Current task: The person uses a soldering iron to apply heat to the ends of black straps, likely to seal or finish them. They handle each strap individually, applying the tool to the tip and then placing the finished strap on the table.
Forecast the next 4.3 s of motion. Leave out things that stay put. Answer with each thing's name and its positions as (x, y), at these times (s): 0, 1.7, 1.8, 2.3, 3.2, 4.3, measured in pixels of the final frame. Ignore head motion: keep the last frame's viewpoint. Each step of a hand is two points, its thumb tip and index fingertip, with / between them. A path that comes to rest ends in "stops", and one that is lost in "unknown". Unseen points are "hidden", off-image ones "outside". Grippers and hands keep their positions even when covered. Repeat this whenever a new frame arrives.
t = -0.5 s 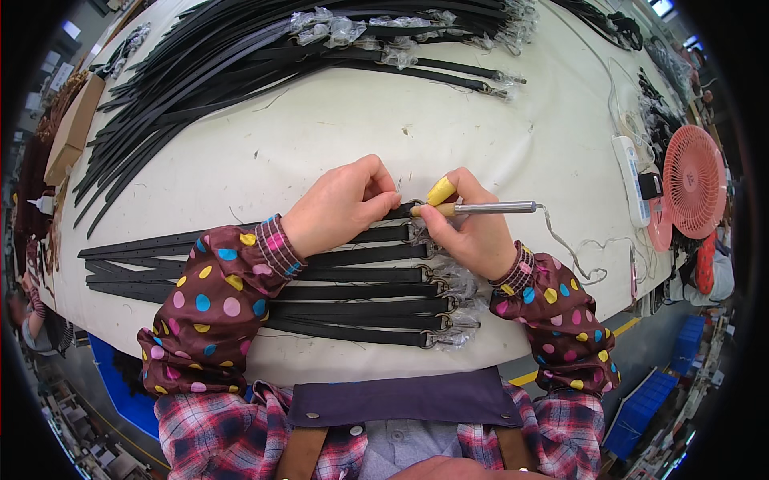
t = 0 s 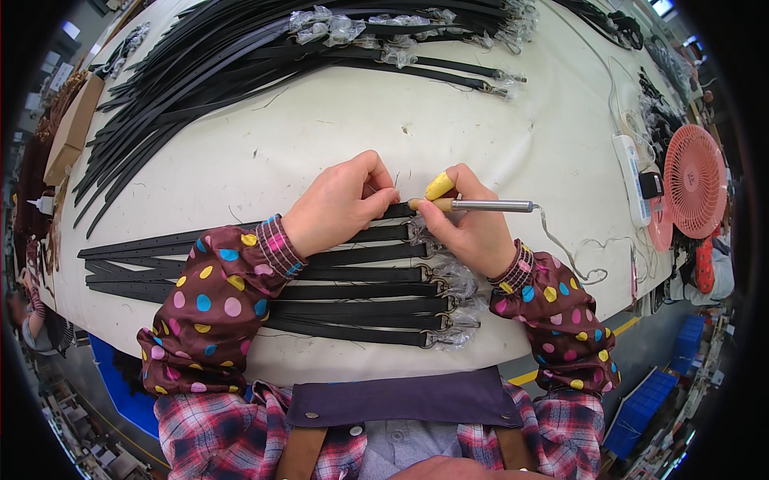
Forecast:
soldering iron: (469, 205) (480, 191) (466, 201) stops
black strap with metal clasp: (398, 211) (406, 198) (399, 204) stops
left hand: (395, 193)/(380, 194) (386, 206)/(389, 187) (381, 213)/(387, 197) (392, 212)/(404, 194) (393, 185)/(382, 184) (394, 182)/(382, 183)
right hand: (417, 207)/(435, 195) (438, 185)/(439, 171) (431, 191)/(432, 178) (440, 175)/(438, 156) (419, 200)/(435, 187) (417, 199)/(432, 187)

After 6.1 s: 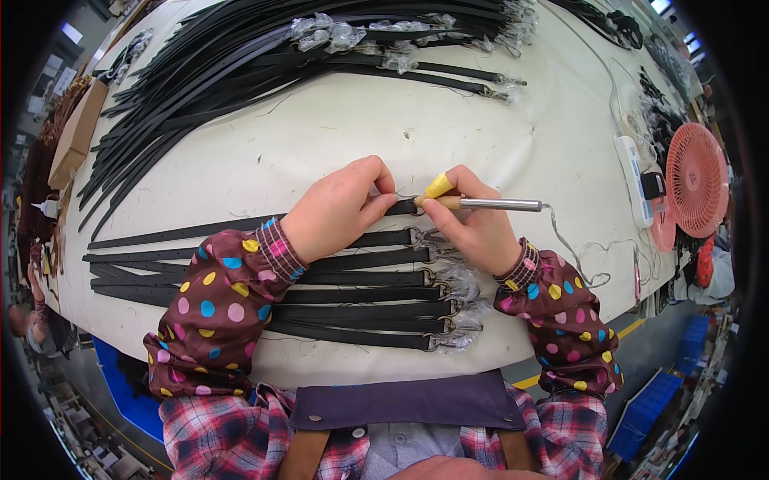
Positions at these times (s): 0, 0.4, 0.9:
soldering iron: (473, 203) (459, 218) (487, 218)
left hand: (395, 204)/(383, 193) (398, 221)/(383, 202) (379, 258)/(377, 210)
right hand: (425, 206)/(432, 197) (431, 208)/(436, 195) (446, 210)/(446, 197)

